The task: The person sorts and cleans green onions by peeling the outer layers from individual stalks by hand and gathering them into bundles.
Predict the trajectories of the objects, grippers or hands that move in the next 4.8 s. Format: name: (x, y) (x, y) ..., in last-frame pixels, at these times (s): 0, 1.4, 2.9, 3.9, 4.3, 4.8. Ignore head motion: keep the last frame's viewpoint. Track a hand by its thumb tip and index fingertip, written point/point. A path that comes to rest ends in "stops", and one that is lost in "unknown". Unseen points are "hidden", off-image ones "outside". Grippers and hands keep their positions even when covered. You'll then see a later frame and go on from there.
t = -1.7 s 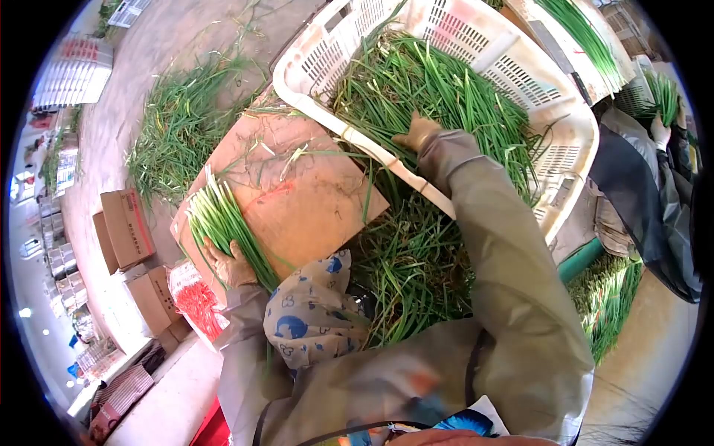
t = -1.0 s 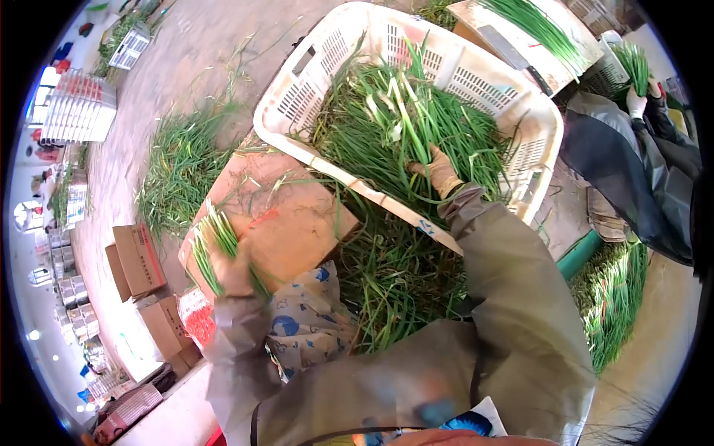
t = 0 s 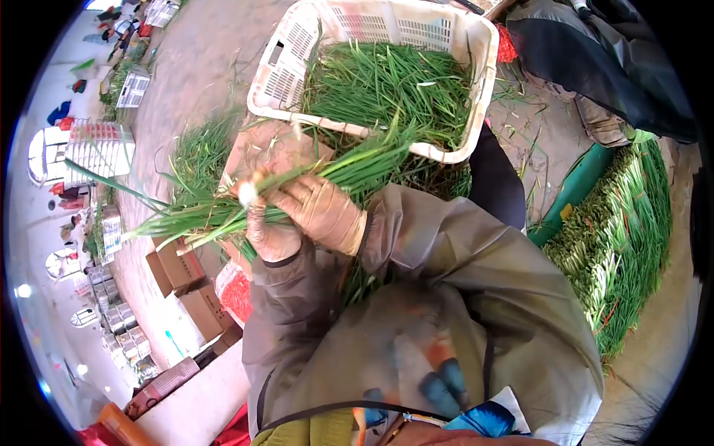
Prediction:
bunch of green onions: (284, 192) (311, 284) (319, 290) (316, 307) stops
left hand: (260, 208)/(246, 182) (302, 313)/(308, 274) (333, 306)/(323, 276) (302, 319)/(297, 282) (303, 321)/(305, 282) (283, 293)/(288, 280)
right hand: (291, 216)/(273, 193) (341, 305)/(343, 281) (267, 193)/(273, 167) (302, 177)/(303, 160) (277, 266)/(284, 252) (289, 167)/(289, 141)

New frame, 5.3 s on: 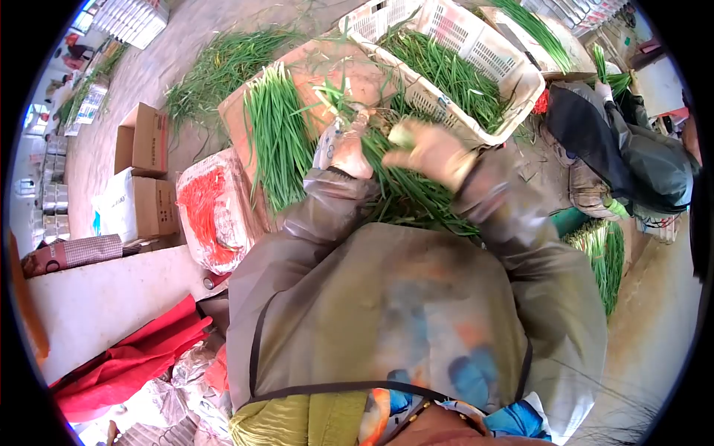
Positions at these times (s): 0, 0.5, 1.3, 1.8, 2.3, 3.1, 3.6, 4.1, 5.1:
bunch of green onions: (377, 151) (390, 149) (385, 152) (425, 159) (423, 164) (438, 156) (447, 148) (524, 106) (518, 115)
left hand: (367, 118)/(375, 115) (384, 127)/(384, 118) (372, 110)/(376, 106) (395, 143)/(395, 117) (396, 141)/(408, 132) (409, 150)/(423, 143) (400, 142)/(398, 136) (395, 143)/(398, 138) (311, 98)/(324, 94)
right hand: (390, 157)/(403, 125) (402, 160)/(409, 153) (391, 166)/(388, 119) (450, 111)/(438, 115) (421, 131)/(419, 131) (413, 110)/(414, 103) (428, 94)/(427, 91) (580, 26)/(574, 33) (610, 55)/(602, 52)

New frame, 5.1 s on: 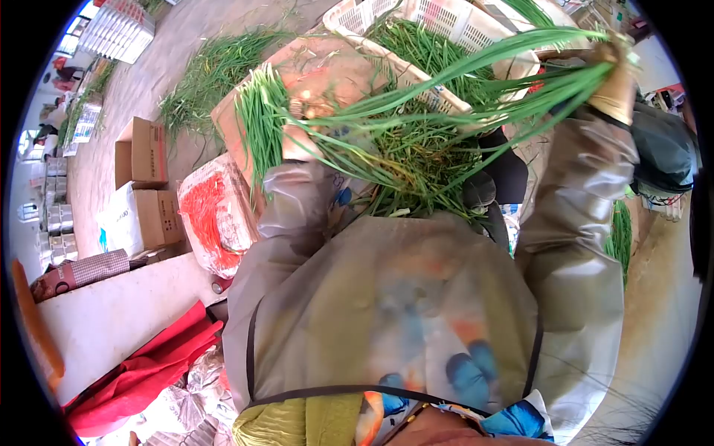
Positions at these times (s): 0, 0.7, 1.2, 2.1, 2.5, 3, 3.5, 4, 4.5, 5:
bunch of green onions: (508, 98) (507, 172) (485, 165) (441, 124) (410, 149) (343, 102) (351, 108) (264, 132) (217, 127) (220, 126)
left hand: (295, 99)/(308, 93) (245, 64)/(265, 54) (262, 56)/(289, 47) (434, 95)/(420, 46) (425, 132)/(440, 131) (313, 62)/(326, 44) (363, 100)/(365, 87) (211, 114)/(219, 108) (148, 120)/(152, 115) (142, 130)/(143, 127)
right hand: (602, 28)/(593, 25) (493, 123)/(481, 119) (465, 145)/(464, 139) (434, 57)/(411, 61) (459, 47)/(432, 39) (360, 145)/(355, 104) (385, 69)/(379, 56) (426, 34)/(417, 37) (313, 163)/(313, 148) (391, 79)/(383, 76)

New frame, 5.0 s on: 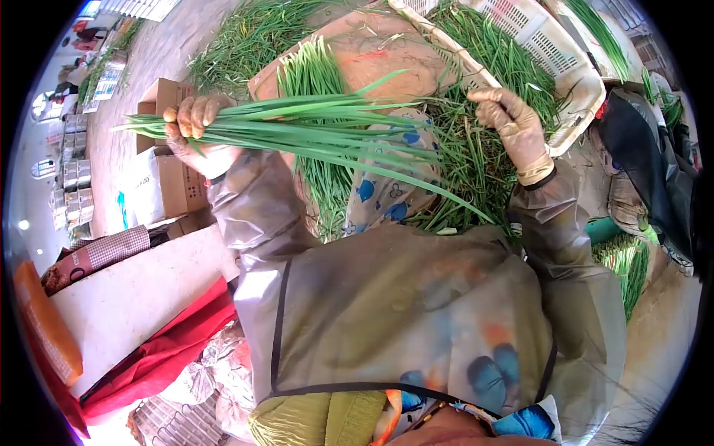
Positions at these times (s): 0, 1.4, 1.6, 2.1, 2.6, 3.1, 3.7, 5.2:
bunch of green onions: (273, 128) (294, 105) (321, 91) hidden hidden hidden hidden hidden
bunch of green onions: hidden hidden hidden hidden hidden (454, 64) (463, 57) (495, 189)
left hand: (167, 132)/(168, 126) (294, 80)/(280, 69) (313, 80)/(293, 70) (360, 30)/(356, 27) outside outside outside (525, 178)/(527, 175)
right hand: (487, 106)/(477, 98) (474, 144)/(473, 143) (504, 137)/(503, 134) (528, 109)/(543, 113) (512, 67)/(517, 74) (470, 77)/(461, 73) (471, 69)/(472, 61) (525, 146)/(514, 138)

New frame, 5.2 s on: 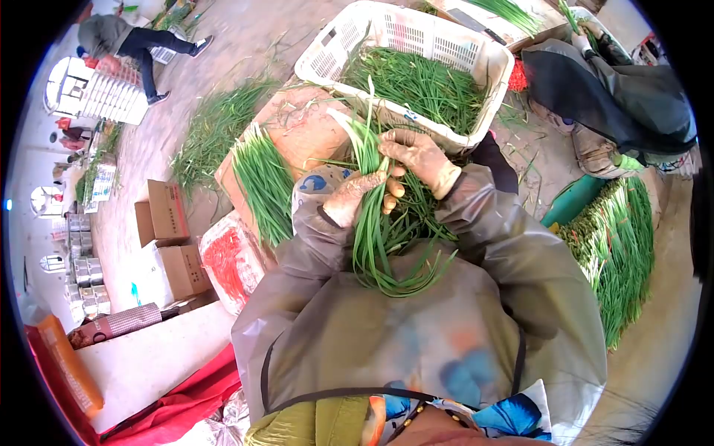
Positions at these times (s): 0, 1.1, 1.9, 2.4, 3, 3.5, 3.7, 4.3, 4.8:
bunch of green onions: (371, 195) (376, 208) (355, 207) (357, 199) (370, 201) (373, 193) (370, 195) (381, 194) (416, 99)
left hand: (384, 174)/(400, 171) (391, 218)/(385, 204) (356, 211)/(380, 213) (348, 173)/(346, 159) (342, 186)/(374, 190) (362, 187)/(371, 181) (361, 197)/(374, 196) (347, 190)/(362, 184) (357, 161)/(334, 140)
right hand: (384, 148)/(379, 147) (381, 100)/(374, 105) (339, 154)/(335, 145) (353, 165)/(347, 148) (373, 146)/(373, 141) (366, 175)/(378, 166) (369, 177)/(374, 176) (358, 156)/(365, 144) (396, 45)/(405, 28)

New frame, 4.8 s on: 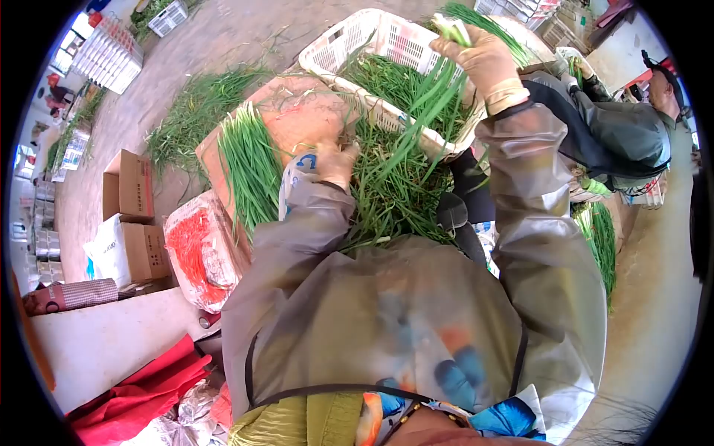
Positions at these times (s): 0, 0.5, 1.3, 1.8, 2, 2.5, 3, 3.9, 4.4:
bunch of green onions: (437, 91) (369, 149) (246, 152) hidden hidden hidden hidden hidden hidden
left hand: (361, 145)/(341, 122) (385, 161)/(386, 141) (236, 134)/(220, 125) (321, 87)/(320, 81) (376, 121)/(380, 108) (381, 129)/(386, 116) (380, 133)/(385, 121) stops
right hand: (434, 44)/(441, 33) (381, 59)/(379, 76) (391, 164)/(394, 169) (421, 125)/(430, 129) (421, 126)/(429, 128) (431, 130)/(431, 127) (446, 117)/(450, 114) (424, 139)/(434, 139) (412, 133)/(421, 130)

